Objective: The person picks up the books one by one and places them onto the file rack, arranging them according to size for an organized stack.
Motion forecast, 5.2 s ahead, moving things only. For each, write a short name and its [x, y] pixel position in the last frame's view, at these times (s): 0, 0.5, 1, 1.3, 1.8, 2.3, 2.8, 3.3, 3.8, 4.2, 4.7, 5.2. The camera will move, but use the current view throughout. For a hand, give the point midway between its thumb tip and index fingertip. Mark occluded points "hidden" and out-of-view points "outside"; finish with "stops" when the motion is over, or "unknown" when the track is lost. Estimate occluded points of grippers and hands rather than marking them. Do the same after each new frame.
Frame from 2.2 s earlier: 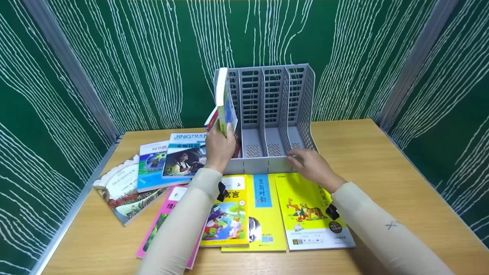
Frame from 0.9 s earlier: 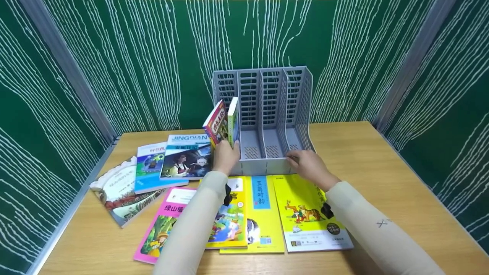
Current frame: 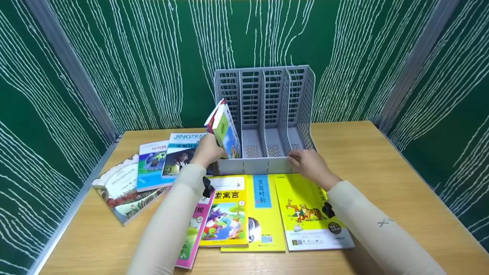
yellow book with tiger cover: [309, 210] [309, 210] [309, 210] [309, 210] [309, 210] [309, 210] [310, 210] [312, 206] [312, 200] [310, 190] [309, 178] [307, 170]
left hand: [236, 143] [234, 142] [234, 141] [237, 144] [251, 155] [251, 160] [251, 160] [251, 160] [251, 160] [251, 160] [252, 159] [266, 147]
right hand: [297, 157] [297, 157] [297, 157] [303, 153] [329, 162] [321, 181] [321, 180] [319, 174] [322, 162] [325, 152] [327, 141] [322, 133]

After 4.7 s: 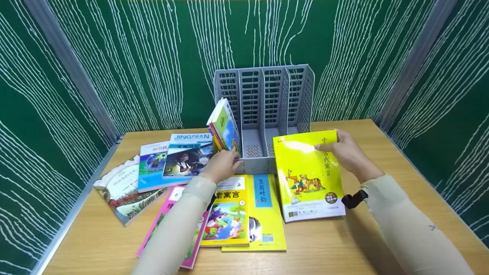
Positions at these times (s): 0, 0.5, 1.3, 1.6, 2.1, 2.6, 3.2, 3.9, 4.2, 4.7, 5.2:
yellow book with tiger cover: [309, 177] [307, 169] [297, 165] [296, 165] [287, 158] [265, 134] [241, 114] [233, 117] [241, 120] [247, 121] [245, 122]
left hand: [253, 158] [266, 146] [279, 149] [282, 155] [278, 151] [255, 132] [232, 119] [232, 123] [241, 122] [251, 123] [251, 121]
right hand: [327, 140] [322, 132] [302, 138] [296, 141] [295, 134] [313, 124] [312, 143] [301, 156] stops

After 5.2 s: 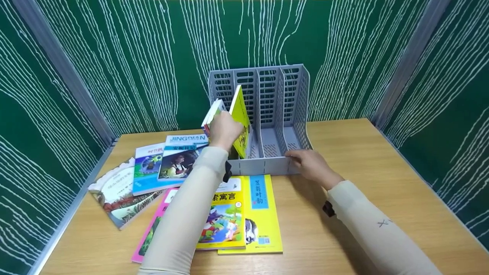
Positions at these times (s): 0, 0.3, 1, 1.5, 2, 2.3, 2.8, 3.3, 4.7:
yellow book with blue title label: [254, 214] [254, 214] [254, 214] [254, 214] [254, 214] [254, 214] [254, 214] [255, 215] [292, 213]
left hand: [247, 121] [246, 120] [247, 115] [247, 131] [247, 155] [246, 160] stops

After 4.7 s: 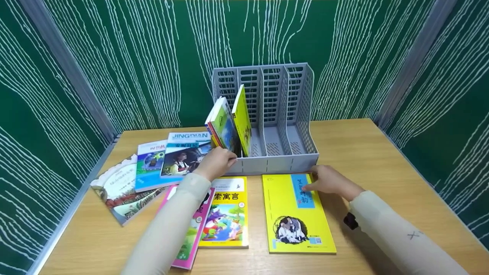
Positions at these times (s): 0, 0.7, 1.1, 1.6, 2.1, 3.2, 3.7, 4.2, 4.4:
yellow book with blue title label: [294, 212] [294, 217] [294, 214] [291, 203] [292, 191] [282, 178] [274, 161] [258, 132] [252, 120]
left hand: [249, 159] [248, 159] [249, 158] [250, 158] [264, 145] [276, 154] [267, 140] [251, 119] [245, 110]
right hand: [311, 178] [313, 184] [311, 180] [309, 164] [310, 152] [299, 142] [303, 126] [313, 129] [307, 138]

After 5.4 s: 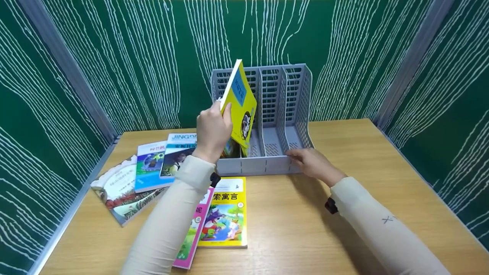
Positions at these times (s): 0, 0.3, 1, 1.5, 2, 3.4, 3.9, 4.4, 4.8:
yellow book with blue title label: [240, 108] [244, 111] [251, 118] [254, 120] [252, 120] [244, 121] stops
pink illustrated book: [190, 232] [190, 232] [190, 232] [190, 232] [190, 232] [190, 232] [190, 232] [190, 232] [177, 226]
left hand: [240, 103] [247, 108] [254, 117] [257, 118] [257, 110] [224, 126] [202, 149] [194, 184] [189, 199]

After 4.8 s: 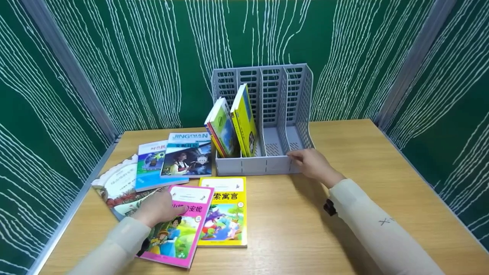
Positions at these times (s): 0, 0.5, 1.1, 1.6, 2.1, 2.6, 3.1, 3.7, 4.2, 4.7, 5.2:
pink illustrated book: [175, 225] [175, 225] [182, 225] [189, 218] [192, 214] [203, 194] [222, 169] [249, 150] [250, 153] [248, 158] [264, 144]
left hand: [189, 199] [190, 202] [193, 204] [199, 193] [207, 186] [214, 169] [231, 149] [257, 150] [269, 157] [271, 161] [265, 166]
right hand: [300, 156] [299, 155] [299, 155] [299, 155] [299, 155] [296, 146] [284, 151] [281, 142] [282, 141] [286, 151] [304, 141]

